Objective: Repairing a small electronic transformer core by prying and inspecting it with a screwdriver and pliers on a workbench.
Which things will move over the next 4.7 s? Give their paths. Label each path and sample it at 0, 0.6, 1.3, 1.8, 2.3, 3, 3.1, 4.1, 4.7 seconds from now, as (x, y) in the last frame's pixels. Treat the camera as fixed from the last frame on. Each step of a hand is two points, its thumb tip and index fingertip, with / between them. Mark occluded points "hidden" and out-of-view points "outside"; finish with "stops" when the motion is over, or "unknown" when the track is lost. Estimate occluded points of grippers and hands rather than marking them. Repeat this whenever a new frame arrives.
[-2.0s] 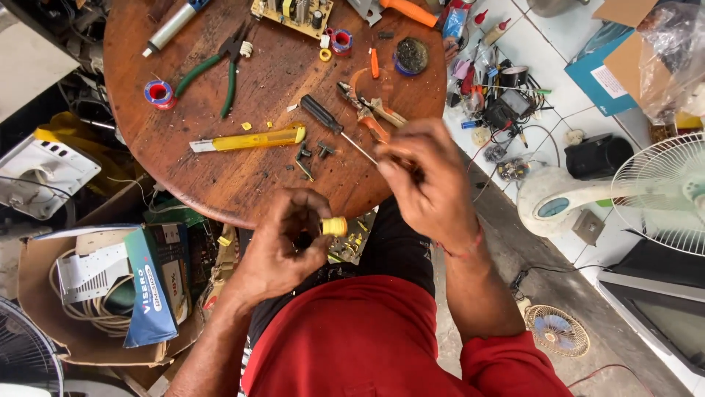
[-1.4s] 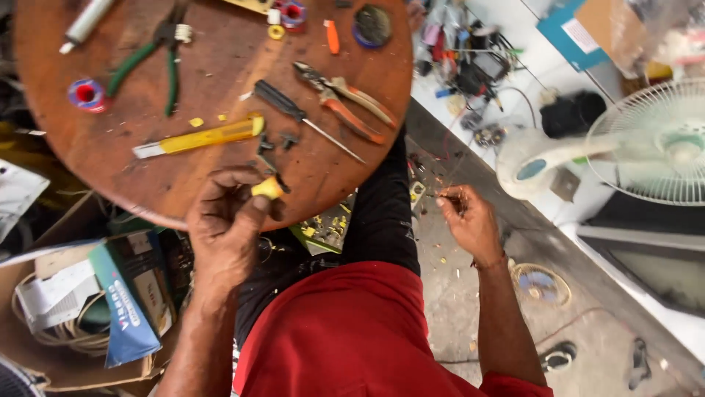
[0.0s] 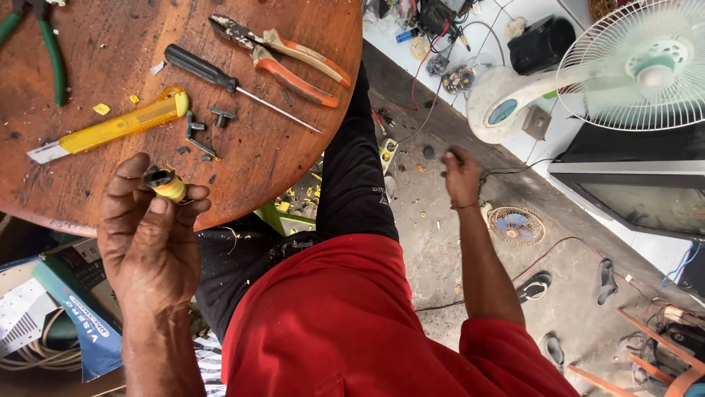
small yellow-taped transformer coil: (166, 184) (191, 198) (211, 198) (208, 202) (207, 204) (209, 208) (209, 209) (196, 214) (164, 220)
left hand: (163, 203)/(143, 161) (206, 204)/(183, 163) (213, 212)/(194, 179) (200, 218)/(199, 177) (210, 221)/(198, 175) (227, 228)/(197, 185) (229, 229)/(197, 186) (187, 239)/(199, 182) (143, 228)/(165, 212)
right hand: (447, 155)/(448, 146) (215, 203)/(192, 182) (233, 200)/(222, 198) (234, 195)/(230, 194) (230, 202)/(222, 196) (229, 212)/(221, 206) (229, 212)/(220, 206) (239, 184)/(226, 184) (251, 72)/(238, 65)

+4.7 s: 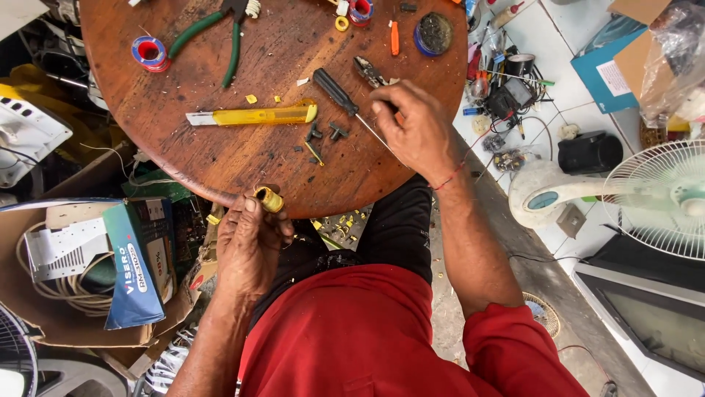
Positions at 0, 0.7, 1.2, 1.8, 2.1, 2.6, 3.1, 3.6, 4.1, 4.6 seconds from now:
small yellow-taped transformer coil: (269, 200) (235, 197) (229, 178) (293, 174) (300, 182) (310, 189) (315, 197) (318, 209) (319, 219) (319, 217)
yellow utility knife: (254, 116) (232, 116) (275, 97) (330, 204) (333, 215) (340, 216) (354, 222) (352, 234) (356, 234) (358, 235)
left hand: (252, 201)/(270, 193) (213, 198)/(232, 188) (218, 192)/(223, 157) (296, 192)/(283, 145) (306, 203)/(292, 157) (324, 211)/(306, 175) (326, 215)/(314, 165) (330, 222)/(313, 193) (325, 229)/(318, 211) (323, 223)/(317, 197)
right hand: (379, 104)/(372, 97) (247, 137)/(237, 114) (290, 118)/(267, 79) (340, 222)/(320, 181) (338, 222)/(314, 186) (346, 220)/(325, 184) (357, 230)/(340, 186) (357, 237)/(333, 198) (364, 235)/(328, 199) (367, 236)/(335, 202)

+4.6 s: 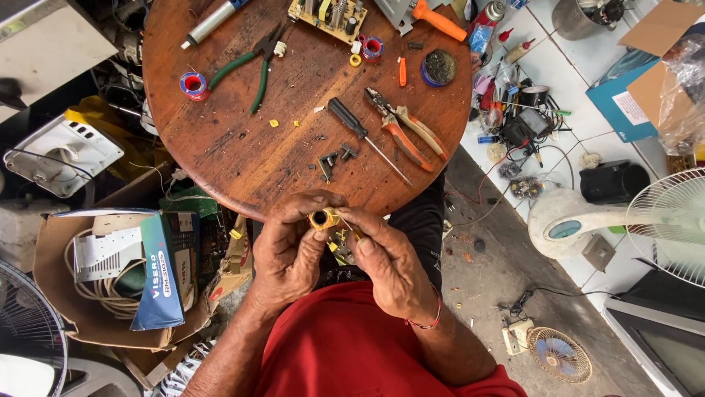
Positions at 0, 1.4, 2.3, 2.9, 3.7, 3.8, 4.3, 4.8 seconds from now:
yellow utility knife: (352, 233) (350, 236) (418, 203) (370, 220) (351, 235) stops
left hand: (326, 225)/(321, 202) (328, 232)/(328, 204) (321, 238)/(315, 186) (319, 216)/(315, 192) (338, 226)/(326, 203) (336, 228)/(324, 206) (339, 232)/(325, 211) (337, 237)/(329, 216)
right hand: (365, 239)/(338, 208) (359, 249)/(341, 213) (430, 213)/(417, 170) (374, 229)/(358, 190) (362, 244)/(341, 208) (363, 245)/(342, 209) (361, 247)/(340, 211) (356, 249)/(344, 221)

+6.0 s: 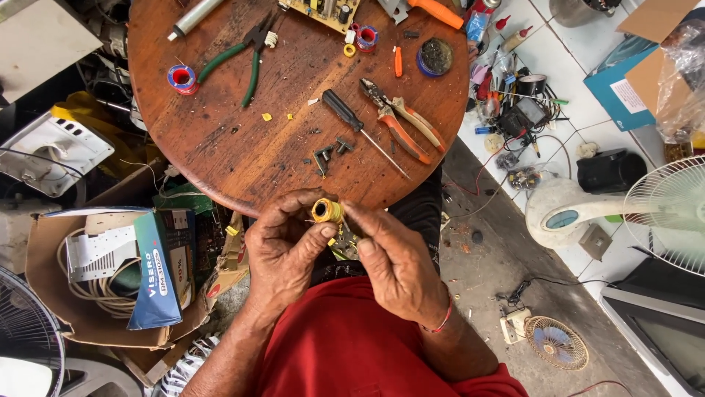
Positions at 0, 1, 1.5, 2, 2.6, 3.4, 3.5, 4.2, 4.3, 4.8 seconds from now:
small yellow-taped transformer coil: (325, 211) (325, 220) (331, 223) (335, 226) (338, 221) (326, 211) (326, 209) (332, 209) (332, 209) (343, 208)
yellow utility knife: (352, 227) (346, 234) (349, 231) (362, 233) (379, 217) (389, 182) (380, 184) (385, 225) (375, 229) (394, 219)
left hand: (332, 226)/(319, 195) (336, 231)/(318, 208) (338, 232)/(327, 210) (344, 246)/(329, 212) (353, 255)/(343, 207) (331, 232)/(319, 188) (330, 228)/(316, 186) (333, 224)/(323, 195) (332, 219)/(325, 192) (334, 218)/(325, 208)
right hand: (369, 236)/(342, 193) (348, 245)/(332, 207) (363, 237)/(340, 210) (365, 236)/(343, 215) (391, 225)/(369, 199) (397, 198)/(380, 177) (385, 196)/(372, 164) (357, 218)/(352, 192) (356, 229)/(350, 193) (359, 208)/(358, 188)

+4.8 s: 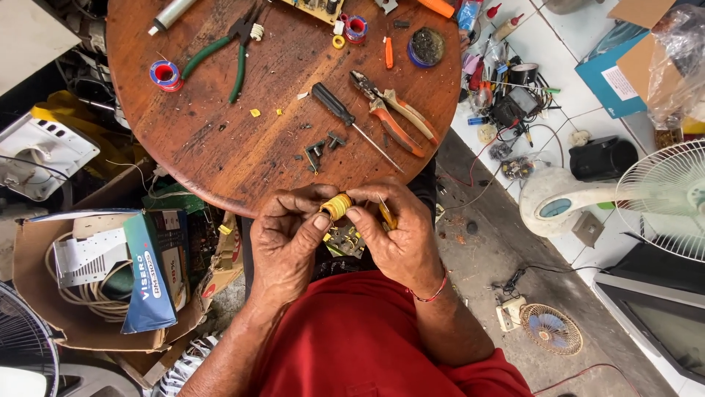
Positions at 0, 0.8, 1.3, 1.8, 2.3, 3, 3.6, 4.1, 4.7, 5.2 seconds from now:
small yellow-taped transformer coil: (336, 206) (326, 204) (318, 205) (304, 199) (289, 179) (296, 173) stops
yellow utility knife: (388, 216) (405, 210) (380, 230) (346, 159) (416, 117) (349, 66) stops
black-handled screwdriver: (350, 121) (350, 121) (350, 121) (350, 121) (350, 121) (348, 120) (329, 184) (389, 218) (363, 193) (333, 181)
left hand: (327, 216)/(317, 206) (328, 220)/(327, 190) (305, 214)/(320, 186) (309, 213)/(297, 197) (295, 189)/(283, 177) (300, 181)/(287, 176) (303, 180)/(288, 169) (303, 175)/(288, 174) (296, 179)/(282, 182) (296, 184)/(290, 178)
right hand: (352, 205)/(351, 185) (379, 201)/(369, 189) (353, 221)/(347, 208) (350, 171)/(344, 141) (343, 114)/(332, 82) (376, 148)/(379, 141) (357, 211)/(357, 212) (395, 239)/(389, 230) (389, 219)/(386, 206) (367, 216)/(364, 203)

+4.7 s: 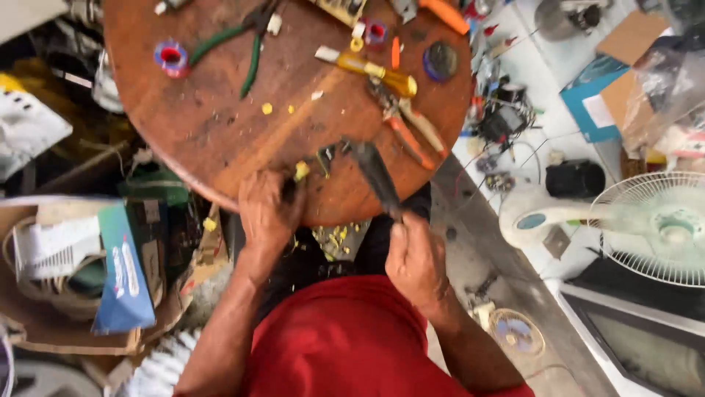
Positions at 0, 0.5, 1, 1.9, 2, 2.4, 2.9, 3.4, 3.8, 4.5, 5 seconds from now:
small yellow-taped transformer coil: (301, 171) (301, 175) (300, 174) (300, 175) (300, 176) (299, 176) (296, 177) (301, 186) (282, 180) (284, 168) (355, 157)
yellow utility knife: (369, 69) (369, 69) (369, 69) (369, 69) (369, 69) (369, 69) (369, 69) (353, 62) (351, 60) (417, 70) (444, 203)
black-handled screwdriver: (392, 205) (353, 188) (351, 187) (367, 210) (359, 212) (353, 192) (348, 126) stops
left hand: (303, 180)/(289, 182) (302, 186)/(297, 179) (302, 186)/(283, 173) (303, 186)/(282, 172) (303, 186)/(284, 171) (305, 185)/(282, 170) (292, 193)/(289, 162) (292, 193)/(290, 173) (265, 178)/(277, 173) (270, 176)/(273, 154) (351, 171)/(348, 124)
right hand: (400, 229)/(397, 216) (372, 223)/(369, 210) (378, 221)/(373, 211) (383, 241)/(376, 233) (378, 226)/(375, 228) (372, 230)/(372, 224) (375, 147)/(385, 153) (375, 70)/(364, 48) (371, 67)/(359, 53) (420, 70)/(410, 43) (433, 226)/(427, 171)

